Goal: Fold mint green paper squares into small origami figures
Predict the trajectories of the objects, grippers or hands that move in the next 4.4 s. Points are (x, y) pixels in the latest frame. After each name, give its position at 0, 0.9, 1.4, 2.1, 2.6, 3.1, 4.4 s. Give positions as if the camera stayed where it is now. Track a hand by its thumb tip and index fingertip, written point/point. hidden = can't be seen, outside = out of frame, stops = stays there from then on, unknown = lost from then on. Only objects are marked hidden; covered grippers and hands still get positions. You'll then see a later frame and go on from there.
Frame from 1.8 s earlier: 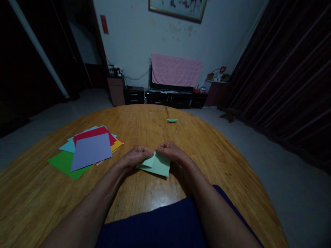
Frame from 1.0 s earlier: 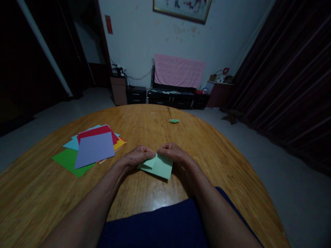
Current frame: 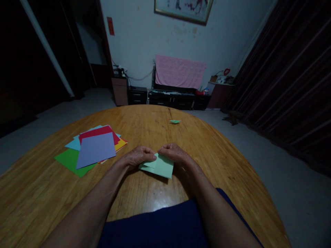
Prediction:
mint green folded paper: (160, 167) (160, 167) (161, 164) (166, 160) (155, 150) (151, 153) (148, 156)
left hand: (156, 158)/(155, 159) (156, 156)/(150, 160) (155, 157)/(149, 162) (153, 149)/(150, 155) (152, 146)/(150, 149) (150, 145)/(150, 147) (148, 145)/(150, 147)
right hand: (160, 154)/(163, 157) (158, 154)/(159, 157) (160, 152)/(163, 155) (166, 148)/(169, 152) (159, 146)/(160, 143) (155, 148)/(156, 146) (156, 147)/(154, 148)

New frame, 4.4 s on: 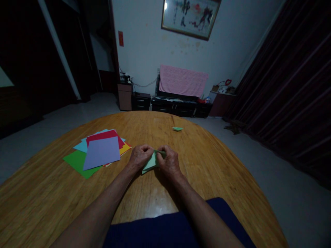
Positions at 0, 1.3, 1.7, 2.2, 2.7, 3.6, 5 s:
mint green folded paper: (152, 161) (150, 163) (148, 164) (149, 166) (149, 164) (153, 169) (159, 163)
right hand: (159, 153)/(158, 154) (152, 157)/(154, 155) (151, 160)/(154, 158) (153, 163)/(156, 162) (153, 158)/(157, 156) (158, 159)/(158, 160) (163, 163)/(159, 164)

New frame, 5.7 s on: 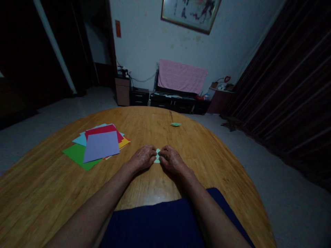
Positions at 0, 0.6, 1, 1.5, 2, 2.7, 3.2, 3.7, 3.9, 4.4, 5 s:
mint green folded paper: (157, 157) (158, 157) (158, 157) (158, 157) (158, 157) (158, 158) (159, 157) (161, 158) (161, 158) (160, 150) (160, 144)
left hand: (155, 157)/(156, 160) (155, 157)/(155, 160) (155, 157)/(156, 160) (155, 157)/(158, 160) (156, 157)/(158, 160) (155, 158)/(158, 161) (155, 157)/(158, 158) (155, 157)/(158, 159) (155, 157)/(157, 161) (158, 150)/(159, 152) (157, 143)/(160, 144)
right hand: (161, 158)/(158, 158) (162, 158)/(159, 158) (162, 158)/(158, 158) (162, 158)/(158, 157) (162, 158)/(159, 152) (162, 159)/(158, 150) (165, 162)/(161, 158) (169, 166)/(166, 161) (172, 167)/(168, 166) (164, 158)/(160, 153) (165, 148)/(161, 146)

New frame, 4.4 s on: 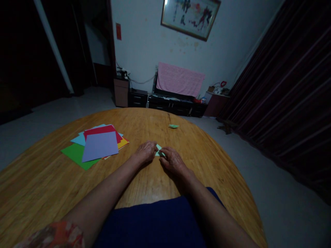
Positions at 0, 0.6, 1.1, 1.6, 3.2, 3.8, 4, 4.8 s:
mint green folded paper: (158, 151) (158, 145) (159, 146) (159, 144) (157, 144) (157, 146) (156, 146) (157, 149)
left hand: (157, 151)/(157, 153) (155, 144)/(158, 145) (155, 148)/(156, 148) (156, 147)/(156, 149) (154, 148)/(151, 151) (152, 149)/(151, 152) (152, 148)/(150, 151) (151, 152)/(150, 154)
right hand: (162, 158)/(158, 153) (163, 149)/(159, 147) (163, 148)/(160, 149) (163, 147)/(161, 148) (162, 147)/(160, 150) (164, 149)/(162, 150) (165, 148)/(162, 150) (168, 155)/(163, 155)

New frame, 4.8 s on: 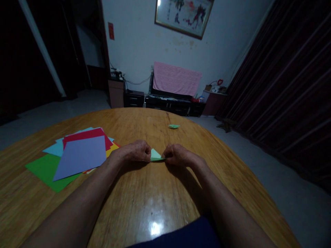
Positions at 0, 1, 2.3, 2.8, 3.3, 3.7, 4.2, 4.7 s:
mint green folded paper: (156, 156) (154, 158) (150, 158) (146, 159) (151, 157) (154, 158) (157, 159) (157, 159)
left hand: (148, 160)/(147, 162) (149, 162)/(149, 163) (138, 163)/(139, 161) (136, 162)/(134, 161) (144, 159)/(144, 160) (150, 161)/(148, 162) stops
right hand: (169, 161)/(164, 162) (162, 161)/(161, 164) (160, 159)/(157, 160) (158, 162)/(151, 166) (157, 161)/(150, 165) (162, 159)/(156, 158) (169, 160)/(169, 162) (169, 161)/(168, 162)

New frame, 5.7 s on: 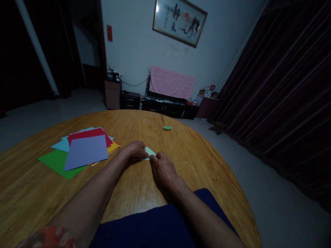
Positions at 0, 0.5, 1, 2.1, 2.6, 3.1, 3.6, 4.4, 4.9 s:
mint green folded paper: (149, 153) (150, 154) (151, 155) (147, 152) (152, 138) (148, 141) (151, 146) (150, 150) (148, 149)
left hand: (147, 157)/(143, 158) (146, 157)/(143, 158) (145, 157)/(142, 157) (145, 154)/(142, 152) (152, 139)/(144, 144) unknown
right hand: (154, 162)/(152, 162) (156, 162)/(155, 165) (166, 162)/(166, 163) (152, 156)/(151, 149) (150, 142)/(150, 141) (156, 145)/(154, 144) (155, 148)/(154, 148) (156, 153)/(154, 157) (153, 150)/(153, 154)

